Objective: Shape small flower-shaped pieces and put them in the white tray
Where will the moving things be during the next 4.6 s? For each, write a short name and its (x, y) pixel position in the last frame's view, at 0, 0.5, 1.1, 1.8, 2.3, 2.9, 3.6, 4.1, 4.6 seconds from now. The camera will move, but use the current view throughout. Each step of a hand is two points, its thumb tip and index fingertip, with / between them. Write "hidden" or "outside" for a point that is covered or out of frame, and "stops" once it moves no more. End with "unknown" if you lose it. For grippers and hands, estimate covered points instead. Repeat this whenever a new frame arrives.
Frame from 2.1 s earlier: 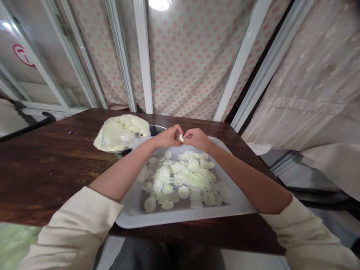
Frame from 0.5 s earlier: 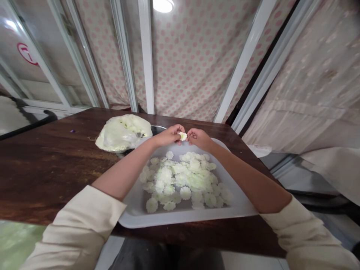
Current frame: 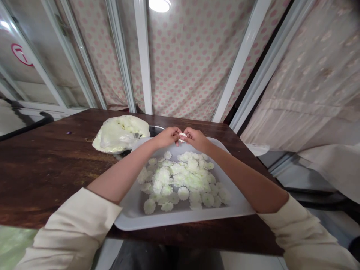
left hand: (182, 137)/(182, 137) (184, 131)/(182, 136) (189, 130)/(185, 135) (185, 136)/(184, 137) (182, 134)/(180, 131) (180, 130)/(182, 133) (186, 138)/(182, 140) (187, 137)/(182, 140) (185, 142)/(182, 144)
right hand: (181, 137)/(185, 138) (184, 133)/(187, 140) (187, 132)/(186, 139) (182, 137)/(187, 145) (182, 138)/(185, 137) (184, 138)/(183, 140) (182, 140)/(190, 140) (180, 144)/(195, 140) (185, 138)/(188, 141)

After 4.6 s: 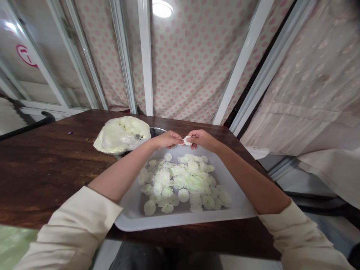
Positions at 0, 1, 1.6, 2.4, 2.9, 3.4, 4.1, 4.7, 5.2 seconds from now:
thin white flower-shaped slice: (187, 141) (190, 146) (192, 149) hidden hidden hidden hidden hidden hidden
left hand: (186, 143)/(182, 146) (188, 145)/(186, 147) (187, 145)/(184, 146) (186, 129)/(186, 134) (185, 133)/(182, 130) (186, 131)/(183, 129) (188, 128)/(185, 135) (189, 126)/(190, 137) (190, 135)/(189, 139)
right hand: (185, 140)/(188, 142) (182, 139)/(189, 146) (184, 141)/(196, 149) (180, 137)/(184, 147) (189, 133)/(194, 143) (182, 135)/(187, 143) (187, 126)/(188, 135) (186, 127)/(187, 139) (188, 131)/(186, 134)

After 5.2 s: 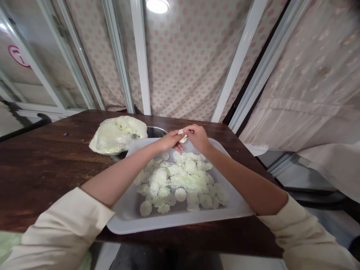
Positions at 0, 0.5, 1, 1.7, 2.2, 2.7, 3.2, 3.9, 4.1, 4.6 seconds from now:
stack of pale flower-shaped slices: (183, 138) (183, 140) (179, 141) (180, 142) (180, 140) (181, 139) (178, 133) (177, 133) (178, 136) (180, 137)
left hand: (186, 134)/(185, 138) (187, 132)/(185, 145) (187, 132)/(183, 145) (188, 134)/(180, 147) (185, 129)/(180, 145) (186, 131)/(179, 140) (178, 125)/(176, 134) (178, 124)/(173, 135) (181, 127)/(175, 138) (183, 129)/(181, 137)
right hand: (184, 130)/(182, 133) (182, 127)/(190, 136) (188, 124)/(198, 133) (184, 128)/(191, 139) (182, 129)/(186, 134) (186, 124)/(188, 131) (183, 129)/(188, 132) (181, 131)/(181, 150) (179, 132)/(184, 143) (182, 129)/(184, 138)

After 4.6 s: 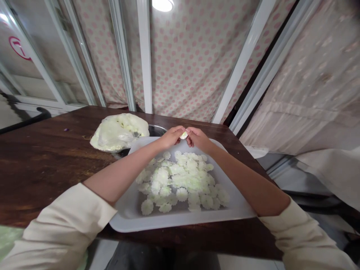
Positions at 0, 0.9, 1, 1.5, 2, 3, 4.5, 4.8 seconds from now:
left hand: (187, 128)/(184, 136) (190, 129)/(188, 141) (191, 129)/(189, 141) (190, 127)/(189, 143) (191, 133)/(188, 141) (191, 132)/(186, 143) (191, 129)/(184, 137) (191, 129)/(186, 140)
right hand: (186, 128)/(188, 137) (186, 130)/(185, 137) (185, 130)/(184, 137) (186, 129)/(188, 137) (189, 126)/(189, 140) (195, 126)/(199, 143) (184, 136)/(187, 143) (183, 137)/(187, 145)

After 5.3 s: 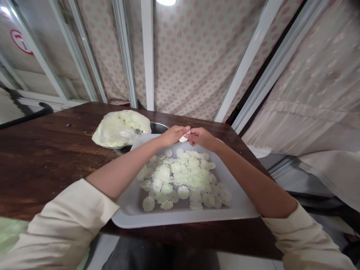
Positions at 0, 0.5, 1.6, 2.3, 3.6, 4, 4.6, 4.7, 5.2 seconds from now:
left hand: (192, 127)/(189, 142) (190, 128)/(186, 134) (186, 128)/(183, 133) (192, 126)/(189, 139) (193, 128)/(188, 138) (190, 126)/(184, 135) (191, 124)/(183, 135) (190, 124)/(183, 134) (193, 129)/(189, 140)
right hand: (183, 135)/(189, 142) (189, 127)/(194, 133) (192, 130)/(198, 138) (188, 127)/(193, 135) (188, 126)/(194, 134) (194, 125)/(198, 135) (192, 129)/(196, 135) (192, 129)/(196, 136) (186, 131)/(191, 135)

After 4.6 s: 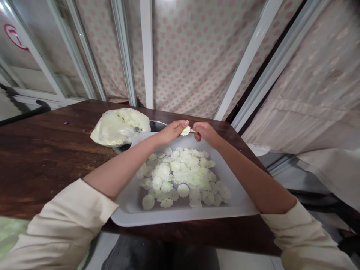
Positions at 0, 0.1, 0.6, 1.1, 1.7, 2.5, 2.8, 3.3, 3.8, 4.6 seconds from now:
stack of pale flower-shaped slices: (186, 131) (183, 132) (186, 135) (184, 136) (180, 136) (180, 136) (181, 136) (179, 137) (180, 137) (182, 139)
left hand: (190, 122)/(183, 134) (190, 123)/(182, 133) (193, 127)/(189, 139) (193, 127)/(186, 137) (192, 130)/(181, 134) (190, 126)/(182, 133) (192, 129)/(189, 132) (192, 128)/(181, 132) (193, 130)/(187, 133) (192, 129)/(187, 137)

